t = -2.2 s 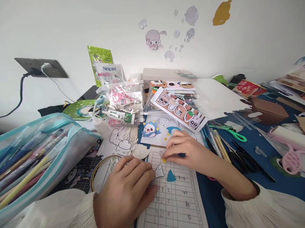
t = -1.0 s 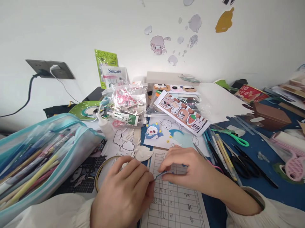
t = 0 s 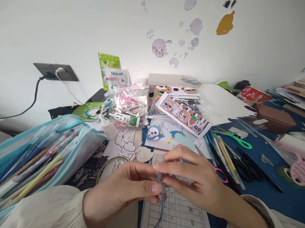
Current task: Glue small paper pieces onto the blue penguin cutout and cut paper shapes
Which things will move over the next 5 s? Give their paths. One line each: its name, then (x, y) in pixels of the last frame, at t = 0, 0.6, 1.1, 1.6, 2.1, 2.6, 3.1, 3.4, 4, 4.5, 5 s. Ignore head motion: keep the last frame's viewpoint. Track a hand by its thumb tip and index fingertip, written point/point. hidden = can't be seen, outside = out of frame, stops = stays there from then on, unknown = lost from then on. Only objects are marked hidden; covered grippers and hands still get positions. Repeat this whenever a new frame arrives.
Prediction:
small yellow paper piece: (168, 164) (168, 164) (168, 164) (168, 164) (168, 164) (168, 164) (167, 165) (167, 165) (157, 174) stops
white and blue cutout with thin curved strip: (161, 185) (158, 184) (156, 183) (156, 178) (157, 172) (154, 173) (153, 173) (156, 173) (154, 177) (155, 179) (156, 181)
larger scalloped blue paper cutout: hidden hidden hidden (181, 166) (185, 163) (188, 160) (184, 166) (185, 164) hidden hidden hidden
left hand: (169, 188)/(173, 184) (161, 184)/(167, 195) (159, 183)/(164, 192) (157, 179)/(160, 163) (156, 174)/(159, 164) (158, 177)/(152, 165) (156, 174)/(158, 170) (159, 176)/(160, 168) (158, 179)/(158, 175) (159, 180)/(160, 175) (160, 179)/(161, 176)
right hand: (164, 175)/(153, 171) (168, 182)/(161, 190) (166, 182)/(160, 190) (165, 170)/(163, 176) (162, 172)/(164, 178) (174, 155)/(169, 159) (169, 162)/(167, 168) (172, 164)/(169, 167) (162, 171)/(159, 180) (160, 173)/(159, 179) (161, 175)/(158, 179)

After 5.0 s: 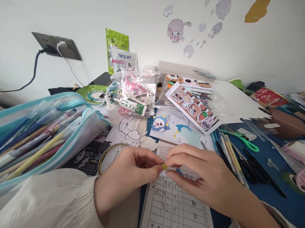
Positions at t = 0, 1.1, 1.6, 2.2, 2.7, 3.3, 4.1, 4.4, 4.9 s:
small yellow paper piece: (165, 167) (167, 169) (170, 175) (170, 175) (170, 177) (169, 178) (167, 177) (165, 174) (186, 150)
white and blue cutout with thin curved strip: (163, 172) (166, 176) (168, 181) (168, 182) (167, 184) (166, 185) (164, 181) (163, 178) hidden
left hand: (168, 171)/(168, 168) (170, 174)/(168, 172) (169, 180)/(169, 173) (170, 182)/(168, 173) (174, 188)/(167, 168) (176, 191)/(166, 167) (171, 181)/(162, 161) (170, 178)/(159, 159) unknown
right hand: (170, 167)/(166, 171) (168, 171)/(163, 167) (169, 176)/(166, 176) (169, 175)/(166, 177) (168, 178)/(165, 170) (169, 179)/(169, 177) (165, 173)/(171, 175) (164, 173)/(169, 175) (182, 146)/(187, 152)

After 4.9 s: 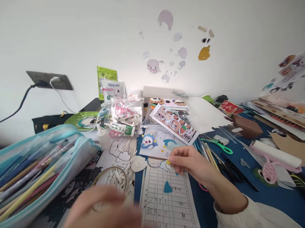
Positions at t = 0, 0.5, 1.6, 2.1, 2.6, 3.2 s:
small yellow paper piece: (168, 162) (168, 166) (162, 176) (154, 186) (155, 183) (150, 184)
larger scalloped blue paper cutout: (179, 171) (177, 175) (176, 180) (176, 180) (176, 181) (179, 180)
right hand: (165, 159)/(171, 164) (165, 163)/(170, 167) (157, 171)/(159, 173) (148, 180)/(159, 191) (171, 167)/(179, 184) (223, 210)/outside

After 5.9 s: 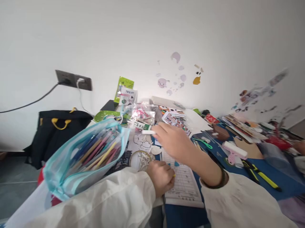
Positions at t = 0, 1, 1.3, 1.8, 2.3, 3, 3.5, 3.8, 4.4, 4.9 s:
small yellow paper piece: hidden (175, 174) (175, 173) (175, 166) (174, 163) (171, 143) (173, 147) (175, 151) stops
purple patterned pen with white tip: (155, 132) (214, 154) (216, 164) (223, 190) (220, 185) (217, 184) (217, 188) (205, 185) (207, 183) (214, 179)
white pen cap: (147, 132) (177, 154) stops
right hand: (153, 136)/(154, 137) (187, 157)/(189, 154) (208, 159)/(194, 151) (199, 159)/(196, 172) (202, 159)/(195, 176) (195, 160)/(195, 177) (201, 160)/(191, 162) (182, 156)/(182, 156) (180, 158)/(179, 160) (188, 154)/(186, 160)

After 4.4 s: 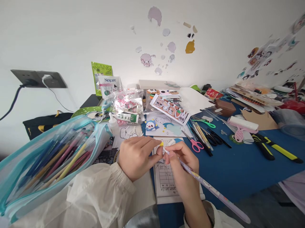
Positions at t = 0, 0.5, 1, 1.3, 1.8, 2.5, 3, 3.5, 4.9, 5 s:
small yellow paper piece: (162, 144) (163, 144) (165, 146) (172, 148) (175, 153) (176, 153) (176, 153) (175, 152) (174, 149) (174, 149)
purple patterned pen with white tip: (203, 182) (211, 177) (211, 181) (225, 175) (243, 188) (231, 184) (231, 184) (231, 186) (225, 184) (225, 183)
left hand: (159, 144)/(161, 145) (161, 145)/(163, 147) (163, 149)/(165, 149) (173, 149)/(172, 156) (180, 152)/(176, 170) (179, 152)/(177, 167) (180, 153)/(177, 169) (181, 151)/(176, 170) (180, 148)/(170, 167) (181, 148)/(171, 167)
right hand: (168, 151)/(166, 155) (177, 145)/(174, 154) (177, 144)/(171, 157) (197, 140)/(186, 154) (196, 138)/(192, 165) (186, 139)/(191, 166) (186, 140)/(193, 169) (186, 140)/(193, 169) (200, 141)/(188, 165) (200, 140)/(188, 165)

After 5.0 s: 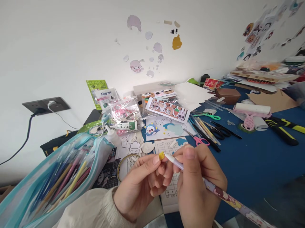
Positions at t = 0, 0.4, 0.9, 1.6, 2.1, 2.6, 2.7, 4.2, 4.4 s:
purple patterned pen with white tip: (217, 191) (218, 191) (218, 191) (217, 189) (217, 189) (224, 190) (236, 195) (174, 137) (169, 137)
left hand: (166, 155)/(162, 176) (164, 154)/(160, 176) (165, 154)/(159, 175) (165, 154)/(160, 175) (165, 154)/(160, 176) (168, 155)/(163, 175) (168, 156)/(167, 173) (182, 194)/(173, 204) (183, 203)/(178, 218)
right hand: (186, 143)/(179, 172) (182, 143)/(176, 172) (181, 144)/(175, 172) (185, 143)/(176, 168) (185, 141)/(176, 166) (196, 142)/(185, 168) (209, 146)/(196, 170) (160, 128)/(162, 127) (156, 129)/(157, 123)

